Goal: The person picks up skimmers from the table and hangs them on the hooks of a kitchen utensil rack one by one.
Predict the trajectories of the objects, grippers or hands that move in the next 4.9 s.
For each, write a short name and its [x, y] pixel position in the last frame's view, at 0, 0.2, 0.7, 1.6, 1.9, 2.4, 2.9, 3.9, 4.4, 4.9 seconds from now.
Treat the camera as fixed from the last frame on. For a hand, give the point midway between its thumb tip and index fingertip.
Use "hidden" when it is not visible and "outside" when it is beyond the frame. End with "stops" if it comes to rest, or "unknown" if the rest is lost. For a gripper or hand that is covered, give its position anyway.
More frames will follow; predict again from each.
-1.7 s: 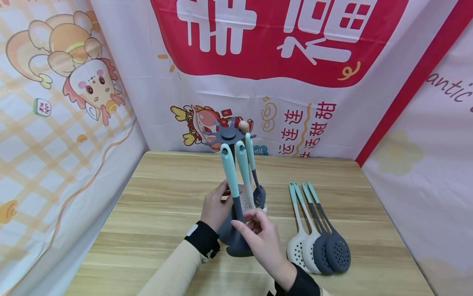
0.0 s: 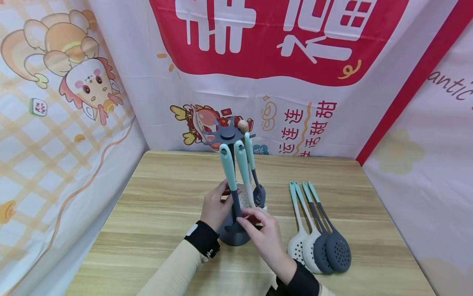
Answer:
right hand: [235, 215] [236, 215] [239, 214] [274, 195] [287, 194] [305, 200] [315, 207] [323, 217] stops

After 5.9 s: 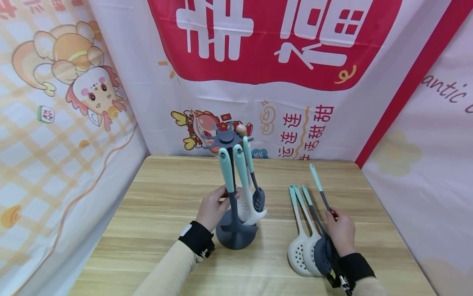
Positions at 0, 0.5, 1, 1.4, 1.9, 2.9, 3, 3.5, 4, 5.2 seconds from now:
gray skimmer with mint handle: [332, 214] [325, 202] hidden hidden [327, 193] [301, 193] [299, 193] [281, 200] [277, 204] [271, 207]
left hand: [234, 191] [232, 190] [236, 192] [240, 193] [241, 193] stops
right hand: [325, 210] [324, 201] [319, 196] [316, 195] [314, 196] [299, 203] [296, 205] [283, 210] [278, 212] [272, 217]

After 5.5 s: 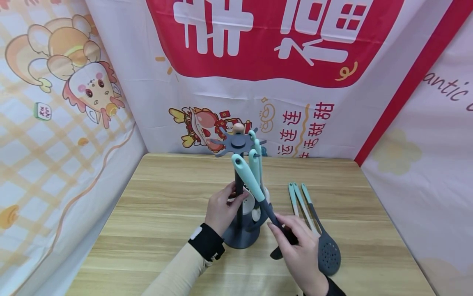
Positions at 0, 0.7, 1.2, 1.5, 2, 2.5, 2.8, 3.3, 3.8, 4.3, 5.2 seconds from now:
gray skimmer with mint handle: [269, 210] [261, 211] [257, 210] [254, 209] [247, 206] [244, 202] [244, 200] [248, 199] [246, 198] [238, 198] [238, 198]
right hand: [268, 220] [260, 224] [256, 225] [251, 225] [243, 224] [239, 220] [239, 216] [243, 214] [244, 214] [251, 209] [293, 197]

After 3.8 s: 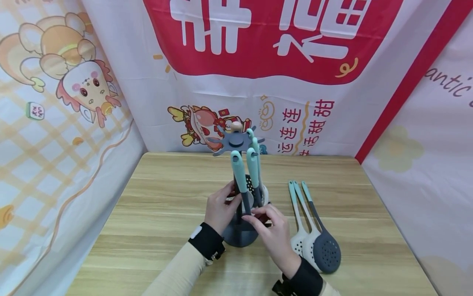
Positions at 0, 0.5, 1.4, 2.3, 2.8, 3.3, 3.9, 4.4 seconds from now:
right hand: [245, 215] [252, 210] [294, 196] [311, 206] [312, 209] [310, 211] [311, 214] [313, 215]

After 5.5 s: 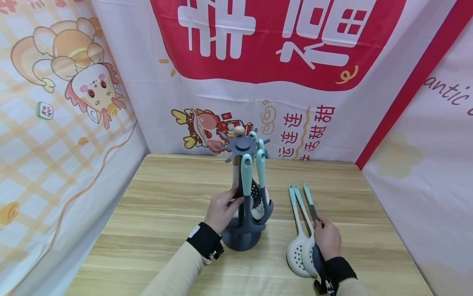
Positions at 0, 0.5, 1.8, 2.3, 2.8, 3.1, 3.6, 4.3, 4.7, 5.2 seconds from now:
gray rotating utensil rack: [241, 188] [243, 189] [250, 186] stops
gray skimmer with mint handle: [317, 219] [320, 218] [322, 220] [322, 220] [322, 219] [321, 215] [319, 210] [316, 206] [311, 206] [299, 210]
left hand: [240, 193] [243, 193] [250, 191] stops
right hand: [315, 219] [318, 219] [317, 218] [317, 218] [318, 218] [317, 214] [314, 210] [312, 209] [307, 212] [297, 217]

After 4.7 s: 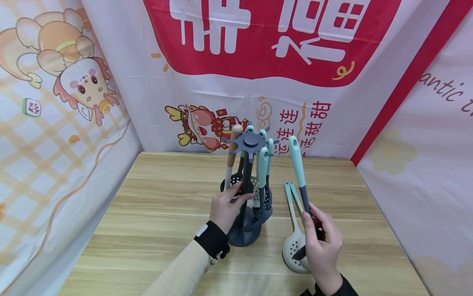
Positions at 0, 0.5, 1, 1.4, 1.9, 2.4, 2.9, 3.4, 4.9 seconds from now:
gray skimmer with mint handle: [306, 203] [293, 208] [279, 213] [277, 215] [274, 214] [274, 213] [272, 213] [271, 211] [257, 209]
right hand: [302, 209] [292, 215] [279, 224] [276, 223] [273, 223] [272, 223] [271, 223] [271, 223] [254, 223]

